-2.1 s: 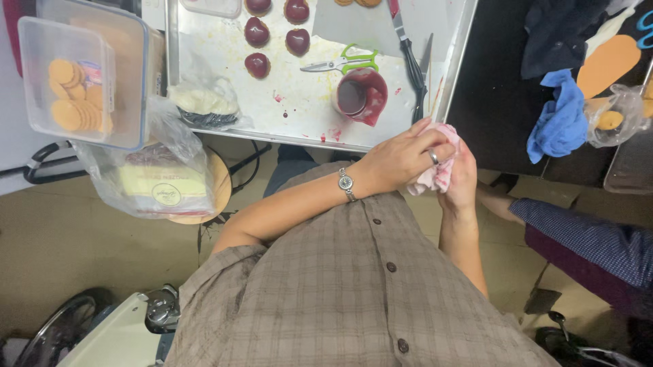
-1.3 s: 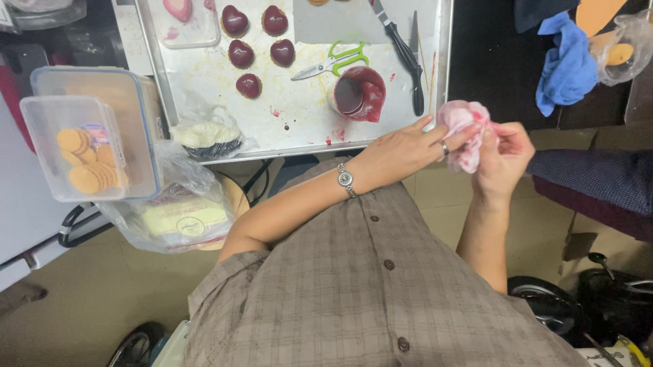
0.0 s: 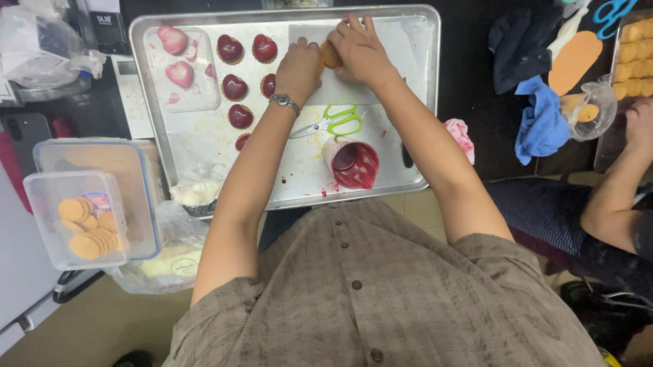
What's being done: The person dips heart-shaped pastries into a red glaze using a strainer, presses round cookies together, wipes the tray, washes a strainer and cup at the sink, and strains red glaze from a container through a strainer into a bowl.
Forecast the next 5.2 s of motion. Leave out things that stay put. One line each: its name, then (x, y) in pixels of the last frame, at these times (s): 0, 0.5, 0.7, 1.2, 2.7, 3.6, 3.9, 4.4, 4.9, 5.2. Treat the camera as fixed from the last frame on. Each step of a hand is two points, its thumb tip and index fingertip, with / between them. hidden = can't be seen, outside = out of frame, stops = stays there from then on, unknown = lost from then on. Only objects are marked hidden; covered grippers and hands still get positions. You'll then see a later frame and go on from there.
stack of round cookies: (331, 53) (318, 90) (330, 98) (360, 107) (365, 104) (363, 107) (366, 108) (360, 107) (348, 110) (341, 110)
left hand: (313, 79)/(314, 53) (328, 112)/(321, 74) (341, 125)/(332, 79) (364, 126)/(355, 79) (372, 121)/(366, 75) (372, 117)/(366, 77) (373, 121)/(367, 80) (371, 116)/(364, 83) (367, 114)/(363, 84) (364, 114)/(361, 84)
right hand: (338, 69)/(329, 40) (327, 71)/(327, 53) (322, 67)/(324, 37) (375, 123)/(371, 77) (374, 122)/(373, 78) (375, 123)/(374, 79) (380, 122)/(378, 78) (381, 118)/(382, 75) (372, 121)/(374, 80) (369, 121)/(370, 81)

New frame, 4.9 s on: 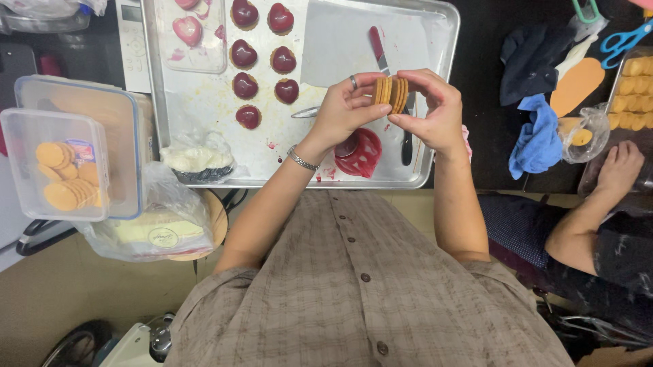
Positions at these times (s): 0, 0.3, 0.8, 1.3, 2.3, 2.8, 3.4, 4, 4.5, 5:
stack of round cookies: (391, 94) (385, 92) (370, 88) (354, 72) (293, 20) outside outside stops
plastic cup of red glaze: (358, 153) (358, 153) (358, 153) (358, 153) (358, 153) (358, 153) (358, 153) (293, 48) (324, 39) (326, 114)
left hand: (385, 109)/(385, 79) (383, 109)/(383, 78) (379, 108)/(378, 79) (369, 99)/(367, 69) (352, 59)/(340, 23) (301, 23)/(290, 4) (268, 129)/(266, 112) (325, 99)/(308, 55) (329, 67)/outside (322, 133)/(312, 66)
right hand: (389, 117)/(399, 75) (386, 117)/(395, 76) (377, 119)/(386, 74) (375, 105)/(385, 63) (340, 80)/(360, 45) (328, 9)/outside outside (439, 92)/(443, 91) (405, 108)/(418, 99) (412, 96)/(423, 90)

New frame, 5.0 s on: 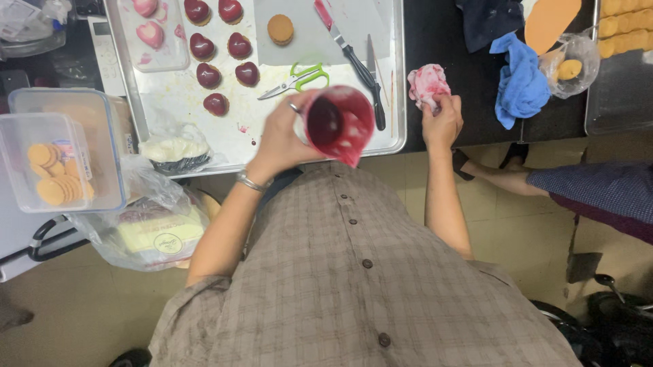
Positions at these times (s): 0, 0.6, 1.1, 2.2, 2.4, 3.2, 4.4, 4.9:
plastic cup of red glaze: (338, 123) (303, 159) (321, 144) (301, 174) stops
left hand: (340, 149)/(323, 89) (328, 161)/(310, 118) (326, 165)/(309, 124) (273, 200)/(266, 186) (265, 209)/(259, 198) (271, 187)/(277, 187) (285, 195)/(288, 194) (268, 187)/(272, 187)
right hand: (424, 102)/(434, 95) (421, 110)/(431, 105) (414, 117)/(420, 111) (424, 141)/(439, 122) (429, 148)/(440, 133) (470, 150)/(466, 137) (483, 162)/(479, 155) (468, 158)/(463, 149)

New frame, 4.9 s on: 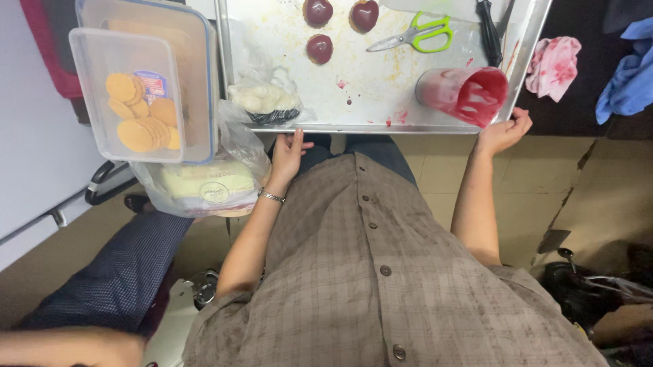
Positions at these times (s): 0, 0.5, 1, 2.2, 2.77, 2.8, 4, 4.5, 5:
left hand: (305, 111)/(303, 113) (264, 89)/(271, 97) (246, 108)/(246, 108) (304, 217)/(301, 215) (288, 216)/(283, 214) (285, 213)/(279, 212) (292, 150)/(265, 133) (272, 109)/(252, 91) (278, 122)/(256, 105)
right hand: (522, 111)/(520, 99) (490, 88)/(493, 80) (461, 61)/(464, 55) (485, 76)/(507, 55) (360, 136)/(360, 127) (361, 133)/(361, 125) (363, 160)/(352, 153) (340, 97)/(318, 92) (341, 110)/(328, 109)

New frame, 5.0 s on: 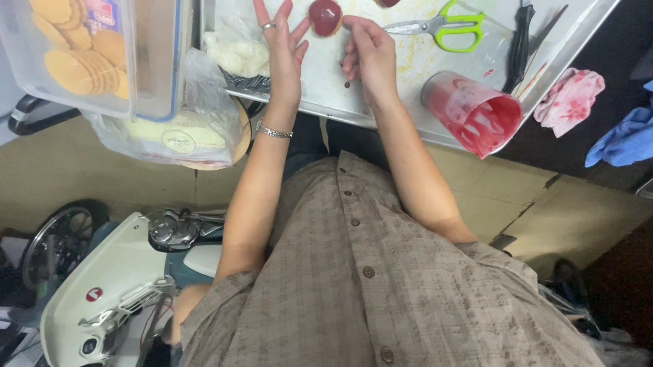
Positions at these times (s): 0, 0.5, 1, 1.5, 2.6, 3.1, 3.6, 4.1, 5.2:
red glazed heart pastry: (325, 16) (327, 21) (359, 45) (377, 96) (602, 79) (614, 90) (621, 123) (631, 146) (552, 128)
left hand: (278, 10)/outside (272, 18)/outside (307, 60)/(312, 34) (343, 110)/(354, 88) (482, 41)/(506, 41) (474, 38)/(504, 23) (472, 65)/(495, 42) (472, 85)/(506, 64) (456, 82)/(477, 69)
right hand: (359, 24)/(343, 19) (346, 31)/(344, 29) (390, 63)/(417, 66) (418, 116)/(450, 115) (543, 105)/(566, 114) (529, 104)/(555, 118) (521, 116)/(558, 117) (527, 124)/(561, 120) (517, 103)/(527, 90)

